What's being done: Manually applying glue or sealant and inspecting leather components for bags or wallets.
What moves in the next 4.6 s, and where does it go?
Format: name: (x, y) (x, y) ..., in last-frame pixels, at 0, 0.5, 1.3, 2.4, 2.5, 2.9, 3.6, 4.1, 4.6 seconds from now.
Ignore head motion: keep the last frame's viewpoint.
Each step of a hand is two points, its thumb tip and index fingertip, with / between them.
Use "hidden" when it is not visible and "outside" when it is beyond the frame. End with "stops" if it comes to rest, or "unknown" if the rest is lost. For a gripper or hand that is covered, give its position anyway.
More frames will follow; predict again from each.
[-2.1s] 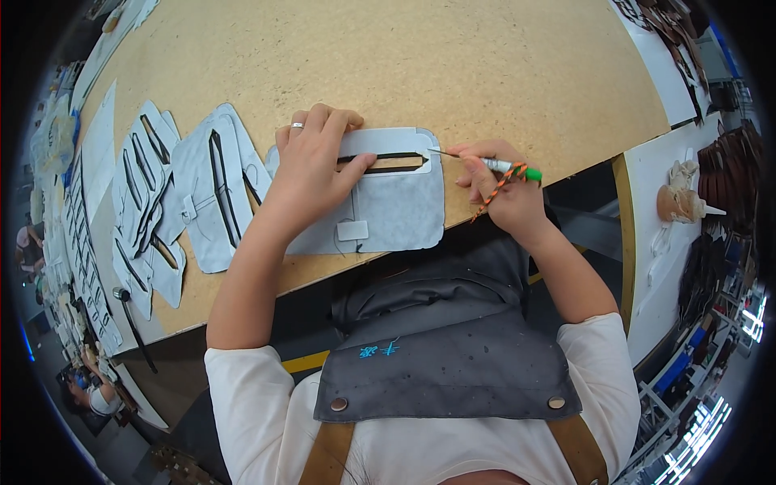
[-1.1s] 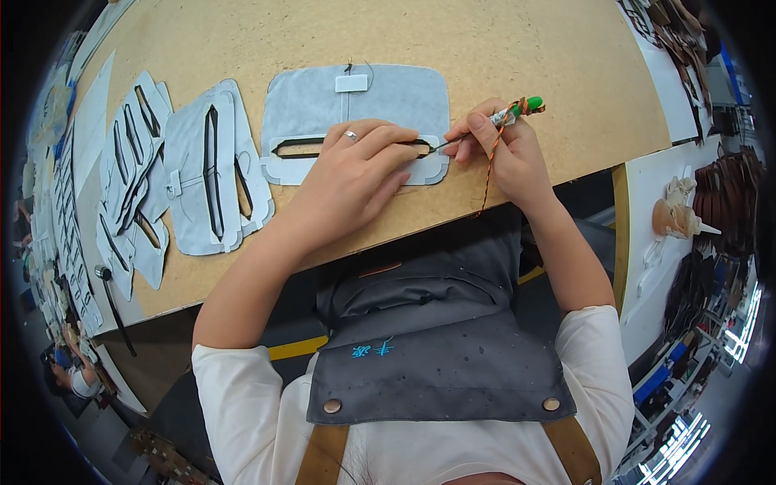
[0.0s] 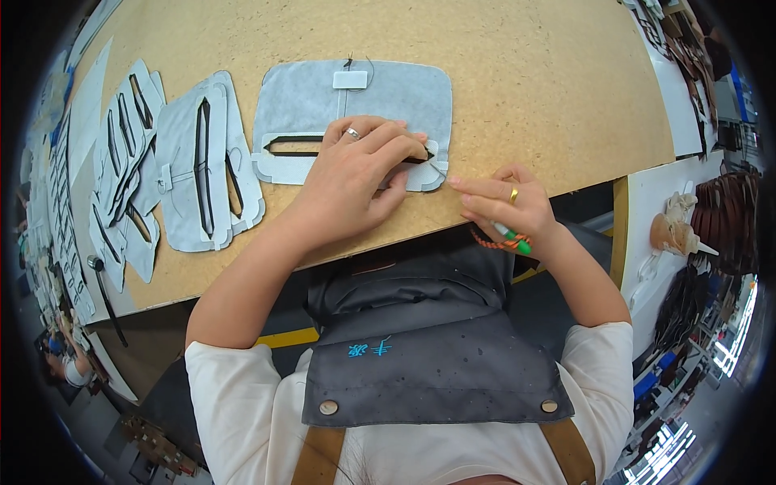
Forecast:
black and gray slotted bag panel: (352, 116) (351, 119) (351, 122) (351, 121) (350, 121) (350, 120) (350, 120) (390, 156) (375, 110)
green-capped awl with braided cord: (501, 228) (510, 185) (527, 131) (522, 156) (521, 156) (518, 145) (514, 194) (464, 242) (506, 81)
left hand: (395, 174)/(416, 159) (395, 184)/(420, 169) (400, 187)/(428, 161) (396, 180)/(426, 151) (397, 179)/(425, 143) (394, 175)/(410, 163) (394, 180)/(422, 152) (347, 168)/(360, 117) (283, 97)/(286, 76)
right hand: (467, 214)/(474, 207) (475, 183)/(475, 171) (492, 134)/(486, 135) (494, 150)/(488, 156) (495, 149)/(488, 156) (496, 134)/(483, 142) (473, 194)/(476, 177) (451, 226)/(453, 218) (475, 67)/(476, 75)

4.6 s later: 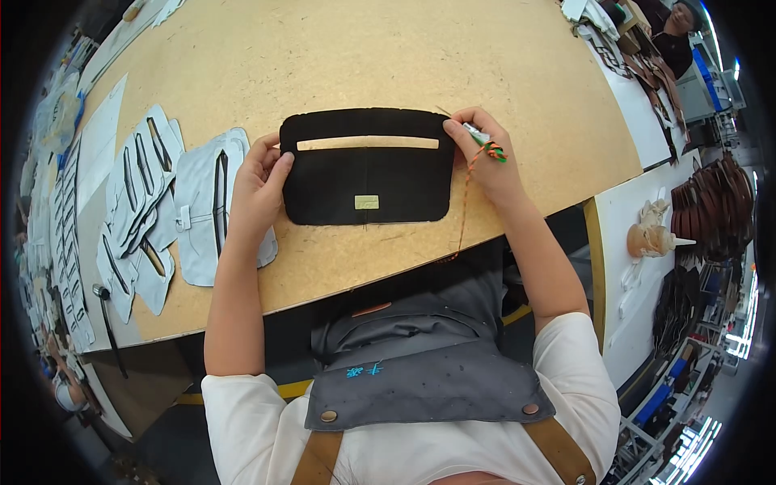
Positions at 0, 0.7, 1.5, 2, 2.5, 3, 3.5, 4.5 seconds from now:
black and gray slotted bag panel: (367, 167) (371, 169) (370, 169) (369, 168) (374, 171) (381, 189) (379, 193) (385, 186)
green-capped awl with braided cord: (473, 133) (477, 133) (476, 131) (473, 133) (475, 132) (463, 149) (474, 159) (489, 152)
left hand: (290, 155)/(292, 137) (291, 153)/(291, 135) (300, 154)/(295, 140) (298, 151)/(289, 132) (292, 153)/(284, 133) (300, 174)/(298, 151) (297, 185)/(297, 163) (303, 173)/(300, 171)
right hand: (446, 124)/(449, 132) (453, 121)/(453, 127) (454, 121)/(453, 125) (449, 127)/(449, 126) (451, 126)/(451, 123) (450, 139)/(457, 138) (453, 150)/(460, 147) (466, 138)/(472, 141)

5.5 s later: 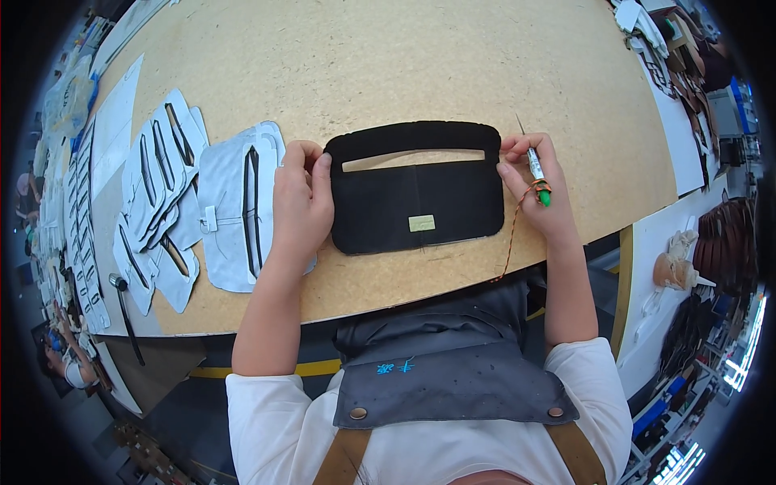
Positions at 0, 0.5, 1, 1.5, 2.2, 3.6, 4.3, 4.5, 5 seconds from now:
black and gray slotted bag panel: (416, 188) (427, 187) (426, 188) (429, 188) (427, 193) (435, 186) (431, 188) stops
left hand: (324, 160)/(322, 163) (330, 154)/(328, 157) (331, 157)/(329, 160) (334, 160)/(331, 161) (337, 162)/(332, 157) (363, 172)/(352, 147) (344, 165)/(339, 142) stops
right hand: (502, 165)/(515, 153) (499, 164)/(521, 146) (501, 165)/(524, 147) (504, 166)/(525, 148) (497, 169)/(513, 151) (509, 159)/(526, 146) (510, 161)/(525, 148) (511, 162)/(527, 149) (513, 152)/(523, 149)

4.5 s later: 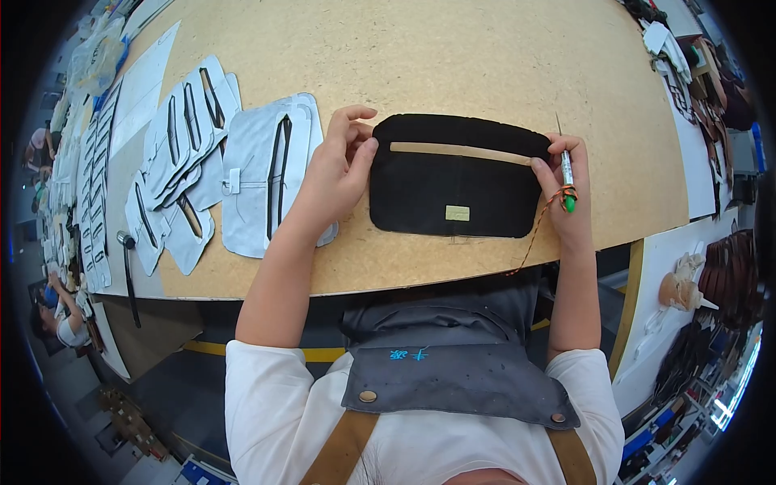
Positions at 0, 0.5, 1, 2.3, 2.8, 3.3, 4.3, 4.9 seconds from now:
black and gray slotted bag panel: (458, 177) (454, 180) (453, 178) (440, 194) stops
green-capped awl with braided cord: (566, 167) (562, 168) (557, 164) (567, 244) (559, 234) (549, 231) (554, 237) (572, 277)
left hand: (375, 144)/(373, 118) (371, 146)/(369, 122) (366, 140)/(366, 120) (348, 220)/(366, 211) (477, 248)/(490, 237) (473, 251)/(486, 243) (469, 254)/(494, 237) (466, 251)/(497, 234)
right hand: (535, 162)/(551, 151) (537, 153)/(548, 151) (535, 149)/(545, 151) (551, 221)/(551, 212) (528, 231)/(523, 230) (519, 236)/(518, 236) (522, 237)/(523, 235) (540, 265)/(545, 246)

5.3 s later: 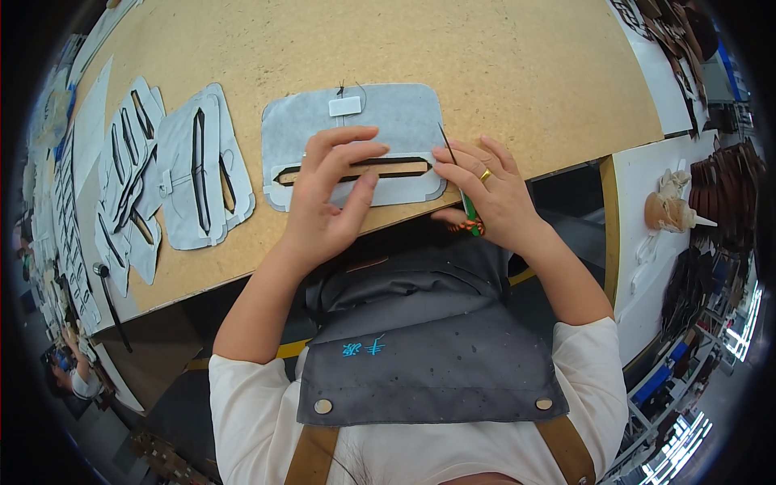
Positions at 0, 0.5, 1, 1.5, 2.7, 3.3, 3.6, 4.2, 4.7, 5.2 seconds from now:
black and gray slotted bag panel: (354, 141) (374, 134) (368, 129) (373, 126) (368, 127) stops
green-capped awl with braided cord: (463, 194) (524, 105) (489, 99) (496, 98) (490, 94) (484, 98) (484, 101) (482, 99) (483, 87) (478, 89)
left hand: (367, 179)/(384, 146) (270, 128)/(265, 97) (275, 121)/(271, 98) (281, 120)/(274, 98) (281, 112)/(270, 101) (283, 114)/(270, 97) (282, 111)/(270, 98) (285, 109)/(278, 95) (281, 110)/(278, 95) (273, 113)/(268, 101)
right hand: (438, 210)/(444, 173) (484, 87)/(485, 96) (458, 89)/(464, 97) (464, 87)/(469, 92) (452, 91)/(463, 88) (448, 96)/(459, 93) (447, 97)/(458, 94) (448, 89)/(458, 95) (451, 70)/(458, 83) (448, 71)/(456, 84)

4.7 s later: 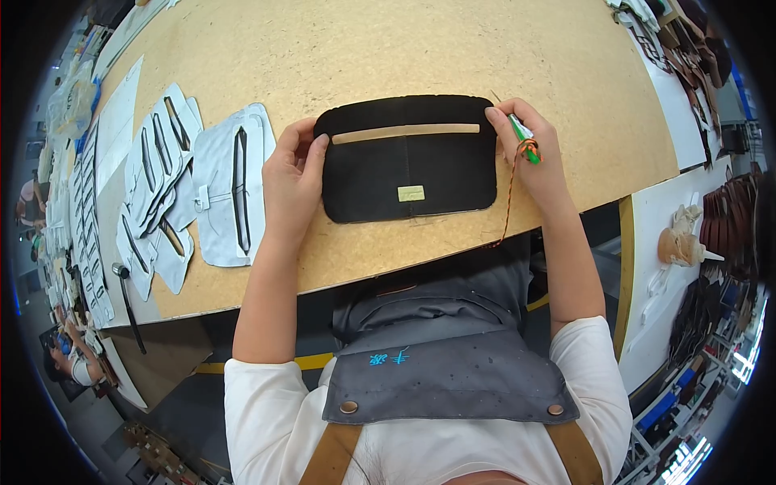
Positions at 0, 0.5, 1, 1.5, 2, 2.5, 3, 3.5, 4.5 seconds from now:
black and gray slotted bag panel: (407, 159) (405, 161) (411, 171) (409, 178) (414, 175) (413, 175) (407, 140) (368, 171) (366, 163)
green-capped awl with braided cord: (518, 130) (514, 131) (512, 142) (508, 152) (522, 149) (518, 139) (526, 116) (517, 191) (498, 158)
left hand: (325, 138)/(321, 122) (316, 140)/(311, 127) (322, 148)/(319, 132) (319, 164)/(319, 144) (320, 161)/(322, 142) (327, 148)/(323, 141) (312, 113)/(307, 111) (265, 220)/(263, 207) (420, 216)/(435, 202)
right hand: (490, 112)/(495, 124) (486, 112)/(493, 125) (488, 119)/(498, 132) (483, 134)/(496, 138) (498, 132)/(506, 136) (491, 123)/(500, 130) (499, 92)/(502, 101) (486, 173)/(485, 160) (462, 166)/(469, 172)

